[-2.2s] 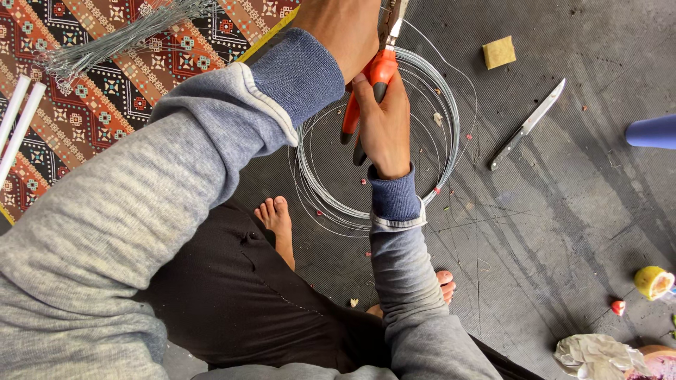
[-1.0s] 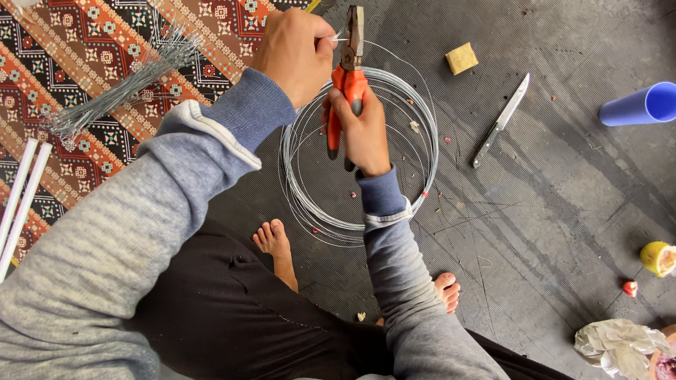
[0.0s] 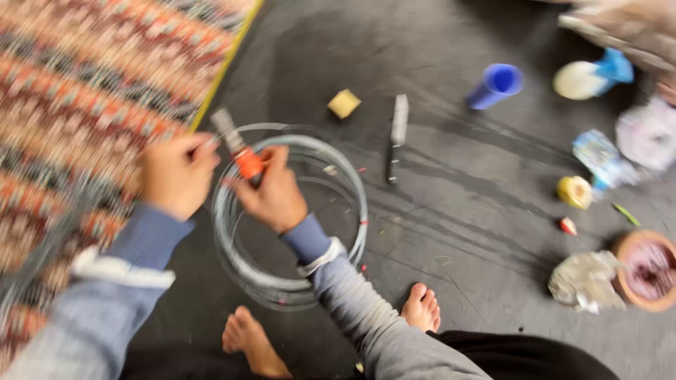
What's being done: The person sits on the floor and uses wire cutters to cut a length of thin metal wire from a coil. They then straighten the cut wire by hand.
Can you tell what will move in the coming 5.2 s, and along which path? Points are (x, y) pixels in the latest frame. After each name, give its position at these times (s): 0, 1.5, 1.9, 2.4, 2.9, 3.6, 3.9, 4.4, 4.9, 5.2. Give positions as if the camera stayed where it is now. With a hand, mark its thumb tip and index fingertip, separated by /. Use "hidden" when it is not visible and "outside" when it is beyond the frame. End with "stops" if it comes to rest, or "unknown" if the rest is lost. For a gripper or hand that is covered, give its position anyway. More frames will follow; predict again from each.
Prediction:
orange-handled pliers: (245, 158) (251, 153) (253, 150) (256, 144) (255, 148) (256, 148) (254, 151) (265, 149) (255, 153) (252, 147)
few cut wire strands: (209, 142) (227, 133) (227, 132) (225, 131) (223, 131) (226, 131) (226, 131) (238, 137) (237, 130) (229, 127)
left hand: (211, 143)/(215, 140) (223, 138)/(228, 136) (220, 135)/(228, 133) (220, 132)/(227, 129) (218, 131)/(224, 128) (220, 132)/(224, 128) (220, 134)/(228, 132) (233, 138)/(239, 133) (238, 135)/(241, 131) (228, 134)/(232, 130)
right hand: (229, 179)/(261, 157) (232, 167)/(234, 173) (236, 164)/(235, 164) (238, 158)/(241, 143) (237, 158)/(241, 146) (237, 160)/(243, 150) (235, 161)/(240, 145) (245, 158)/(249, 149) (242, 161)/(242, 154) (239, 161)/(243, 158)

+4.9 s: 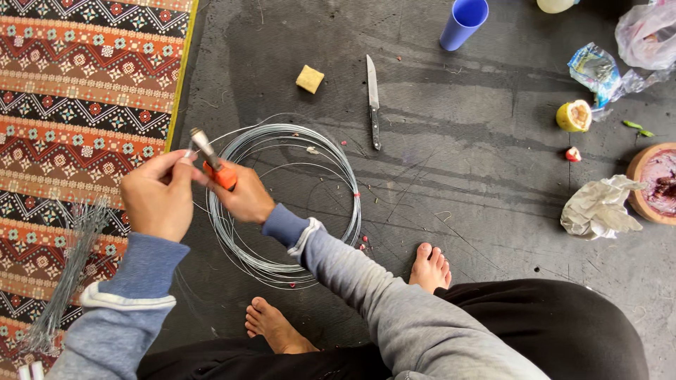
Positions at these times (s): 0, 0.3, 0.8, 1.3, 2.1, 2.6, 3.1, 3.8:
orange-handled pliers: (219, 171) (214, 166) (217, 170) (234, 171) (228, 178) (252, 176) (269, 167) (254, 201)
few cut wire strands: (188, 155) (182, 153) (184, 154) (163, 155) (154, 144) (194, 244) (247, 376) (194, 185)
left hand: (190, 160)/(194, 155) (183, 161)/(187, 156) (180, 159)/(184, 157) (162, 159)/(169, 157) (153, 155)/(159, 152) (189, 208)/(196, 200) (289, 266)/(282, 259) (194, 191)/(189, 195)
right hand: (206, 183)/(206, 175) (205, 183)/(211, 178) (204, 185)/(212, 191) (222, 184)/(215, 177) (223, 189)/(226, 167) (227, 188)/(228, 183) (239, 172)/(235, 166) (230, 226)/(224, 218)

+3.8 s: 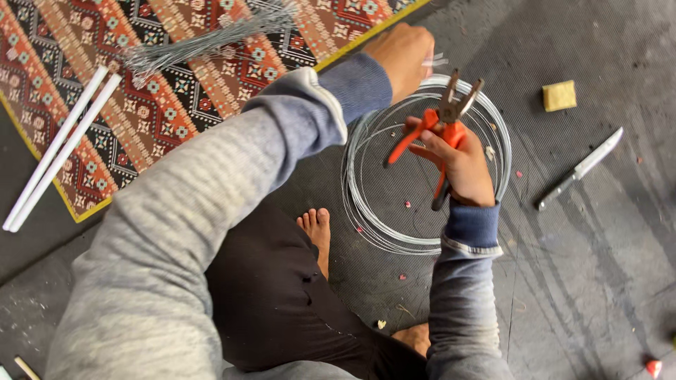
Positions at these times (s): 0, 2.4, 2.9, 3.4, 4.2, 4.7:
orange-handled pliers: (441, 127) (334, 94) stops
few cut wire strands: (431, 63) (373, 146) (389, 130) (426, 122) (558, 134) hidden
thick bundle of straight wires: (206, 44) outside outside outside stops
left hand: (426, 70)/(413, 67) outside unknown
right hand: (426, 135)/(423, 120) (361, 156)/(355, 169) (368, 139)/(362, 152) (411, 124)/(404, 134) (551, 131)/(531, 146) (496, 223)/(485, 233)

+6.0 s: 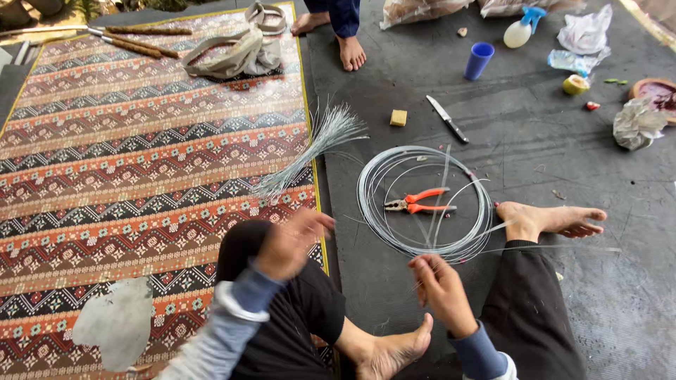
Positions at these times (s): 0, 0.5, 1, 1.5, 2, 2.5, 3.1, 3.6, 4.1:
few cut wire strands: (433, 245) (433, 280) (415, 284) (422, 282) (415, 284) (410, 282) (456, 284) (452, 286) (472, 295)
single wire with looped end: hidden hidden hidden hidden hidden hidden (368, 231) (372, 240) (398, 251)
left hand: (319, 231)/(327, 224) (390, 287)/(398, 296) (403, 296)/(411, 293) (404, 307)/(411, 302) (405, 301)/(409, 300) (403, 296)/(406, 294) (376, 255)/(384, 259) (384, 268)/(390, 272) (403, 274)/(410, 276)
right hand: (419, 262)/(410, 266) (417, 296)/(416, 300) (405, 298)/(404, 297) (413, 296)/(414, 293) (407, 315)/(408, 308) (394, 312)/(399, 308) (439, 295)/(441, 294) (436, 295)/(438, 293) (439, 314)/(450, 297)

